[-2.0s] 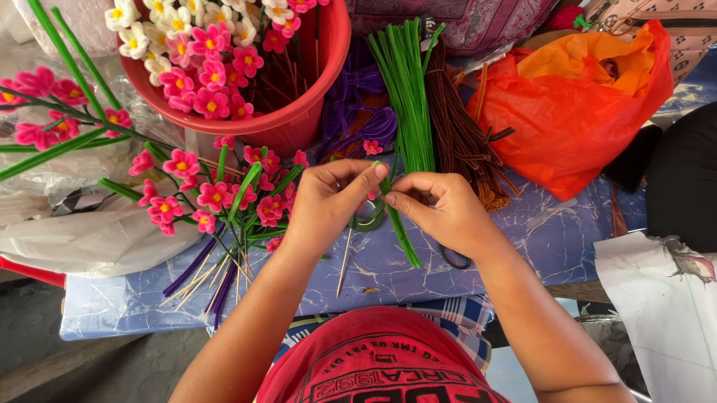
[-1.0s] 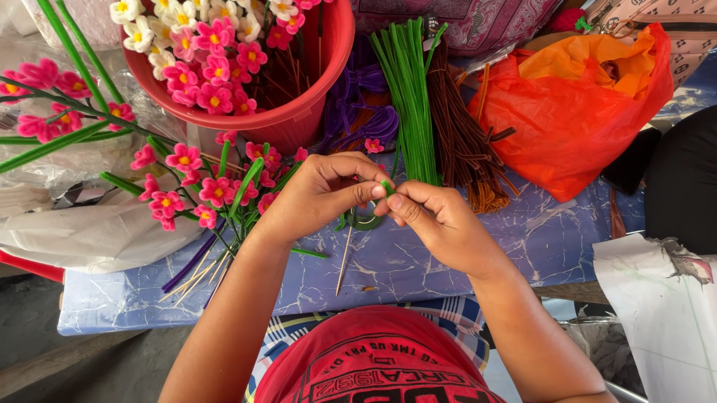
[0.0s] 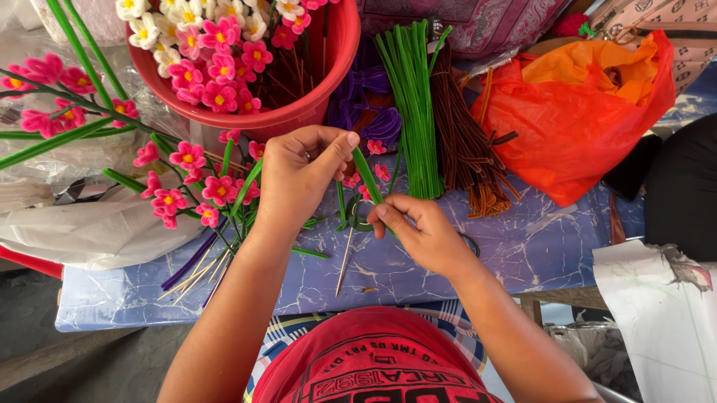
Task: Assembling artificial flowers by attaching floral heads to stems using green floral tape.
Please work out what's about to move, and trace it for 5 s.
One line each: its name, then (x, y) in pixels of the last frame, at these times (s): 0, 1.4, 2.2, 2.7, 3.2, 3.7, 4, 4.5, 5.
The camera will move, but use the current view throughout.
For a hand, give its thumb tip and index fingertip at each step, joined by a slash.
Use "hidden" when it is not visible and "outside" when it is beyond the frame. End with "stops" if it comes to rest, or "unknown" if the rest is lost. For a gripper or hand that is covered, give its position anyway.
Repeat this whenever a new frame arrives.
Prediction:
folded green pipe-cleaner leaf: (369, 179) (381, 156) (380, 151) (396, 148) (381, 153) (372, 178) (368, 178) (375, 182) (372, 184)
left hand: (355, 134)/(356, 141) (385, 185)/(383, 186) (383, 182)/(382, 195) (388, 191)/(388, 198) (374, 148)/(382, 161) (363, 116)/(364, 126) (358, 115)/(362, 125) (362, 131)/(379, 129) (363, 141)/(370, 142)
right hand: (377, 203)/(367, 221) (386, 219)/(376, 237) (386, 214)/(373, 232) (391, 214)/(376, 231) (387, 219)/(373, 237) (378, 235)/(365, 252) (375, 238)/(366, 257) (384, 246)/(376, 272) (379, 245)/(370, 268)

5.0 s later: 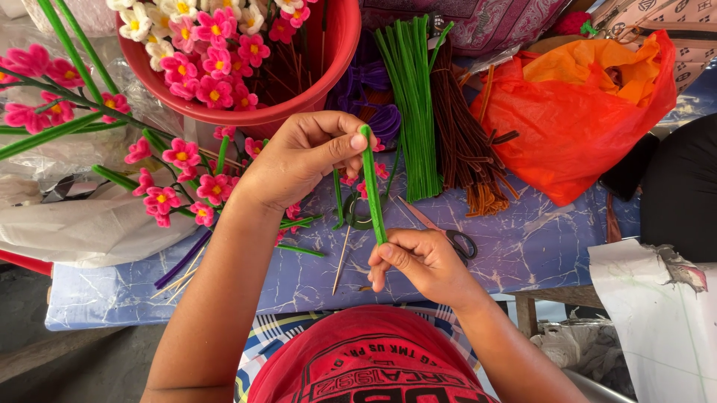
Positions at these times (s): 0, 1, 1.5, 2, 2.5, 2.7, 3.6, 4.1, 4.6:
folded green pipe-cleaner leaf: (372, 185) (388, 223) (362, 169) (369, 162) (362, 168) (364, 168) (390, 147) (358, 131) (355, 134)
left hand: (364, 141)/(371, 142) (383, 160)/(386, 162) (349, 108)/(352, 115) (347, 104)/(353, 107) (350, 103)/(352, 112) (349, 104)/(354, 114) (393, 210)/(393, 203) (385, 185)/(384, 197) (388, 187)/(386, 201)
right hand: (379, 247)/(370, 270) (380, 191)/(368, 201) (374, 223)/(366, 238) (391, 212)/(382, 229) (372, 222)/(368, 232) (373, 223)/(366, 231) (385, 217)/(380, 234) (381, 210)/(390, 199) (392, 198)/(390, 202)

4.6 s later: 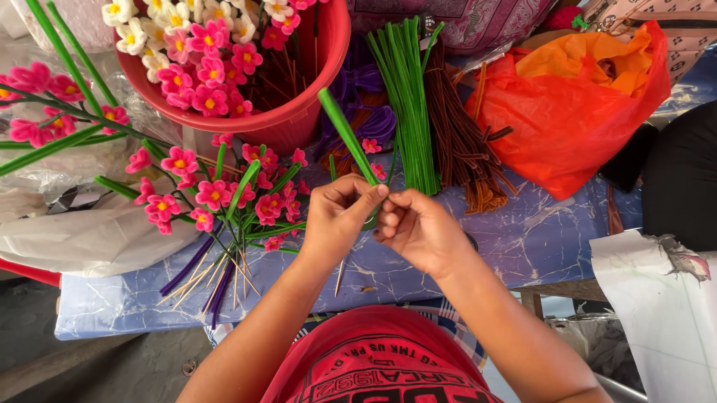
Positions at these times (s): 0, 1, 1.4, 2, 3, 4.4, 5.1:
folded green pipe-cleaner leaf: (348, 137) (416, 166) (428, 185) (426, 203) (423, 191) (430, 198) (434, 192)
pink flower sprig on a wooden stick: (378, 172) (378, 172) (378, 172) (378, 172) (378, 172) (370, 187) (373, 200)
left hand: (383, 187)/(381, 201) (392, 227)/(388, 227) (394, 228)/(400, 229) (391, 240)/(397, 238) (391, 235)/(396, 234) (353, 212)/(348, 208) (366, 226)/(368, 220)
right hand: (388, 198)/(387, 202) (392, 197)/(392, 202) (432, 168)/(427, 172) (458, 150)/(446, 162) (434, 184)/(420, 183) (419, 200)/(414, 202) (423, 193)/(413, 198)

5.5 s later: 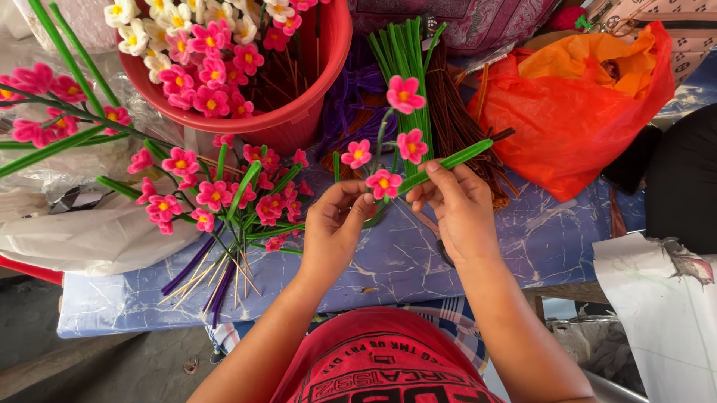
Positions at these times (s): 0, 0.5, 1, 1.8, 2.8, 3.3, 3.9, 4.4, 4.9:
folded green pipe-cleaner leaf: (445, 165) (440, 159) (443, 155) (363, 164) (360, 152) (365, 140) (376, 139) (387, 137) (387, 137)
pink flower sprig on a wooden stick: (381, 162) (388, 146) (401, 156) (370, 163) (375, 157) (389, 159) (406, 170) (409, 177) (410, 177)
left hand: (373, 196)/(376, 187) (361, 183)/(371, 171) (371, 189)/(389, 180) (339, 194)/(355, 192) (348, 189)/(359, 189) (361, 185)/(367, 184) (375, 199)/(377, 189) (379, 202)/(380, 192) (376, 199)/(385, 181)
right hand: (428, 165)/(417, 170) (425, 155)/(418, 159) (420, 155)/(415, 162) (442, 174)/(433, 168) (400, 206)/(406, 196) (378, 200)/(378, 197) (381, 191)/(379, 196) (382, 194)/(386, 195) (383, 191)/(386, 197)

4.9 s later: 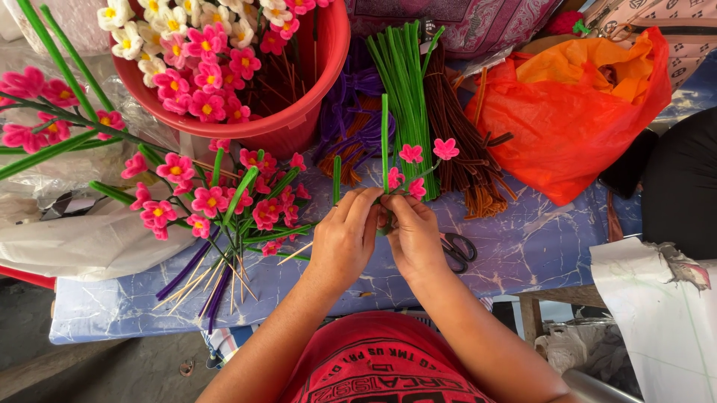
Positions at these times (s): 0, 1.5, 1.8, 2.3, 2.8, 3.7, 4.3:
folded green pipe-cleaner leaf: (385, 142) (418, 172) (440, 184) (446, 188) (438, 189) (355, 143) (384, 146)
pink flower sprig on a wooden stick: (408, 182) (394, 168) (394, 168) (410, 170) (397, 163) (399, 167) (411, 169)
left hand: (374, 205)/(383, 187) (366, 202)/(371, 195) (367, 207)/(377, 203) (379, 209)/(378, 204) (370, 204)/(377, 206) (370, 199)/(377, 215) (375, 200)/(382, 208)

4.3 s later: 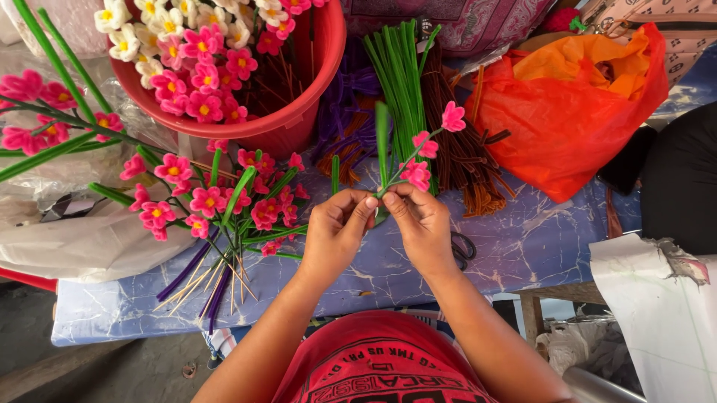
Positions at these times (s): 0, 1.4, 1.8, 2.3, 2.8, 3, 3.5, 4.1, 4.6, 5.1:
folded green pipe-cleaner leaf: (382, 143) (389, 149) (441, 177) (468, 180) (453, 178) (441, 180) (442, 182) (440, 189) (445, 206) (411, 165)
pink flower sprig on a wooden stick: (409, 166) (409, 166) (408, 167) (435, 169) (416, 167) (402, 168) (403, 168) (406, 168) (398, 165) (393, 128)
folded green pipe-cleaner leaf: (335, 175) (335, 175) (335, 175) (336, 188) (330, 162) (340, 153) (358, 147) (355, 146) (369, 135) (386, 149)
left hand: (373, 197)/(381, 205) (370, 200)/(382, 219) (365, 201)/(378, 217) (347, 226)/(329, 227) (353, 206)/(353, 208) (371, 197)/(371, 199) (379, 202)/(379, 196) (381, 206)/(380, 195) (375, 202)/(378, 192) (371, 177)/(373, 165)
right hand: (388, 191)/(381, 197) (385, 195)/(378, 203) (389, 193)/(383, 202) (413, 190)/(410, 188) (396, 195)/(394, 192) (390, 202)/(386, 203) (387, 198)/(383, 203) (384, 198)/(380, 199) (389, 195)/(383, 193) (387, 201)/(384, 196)

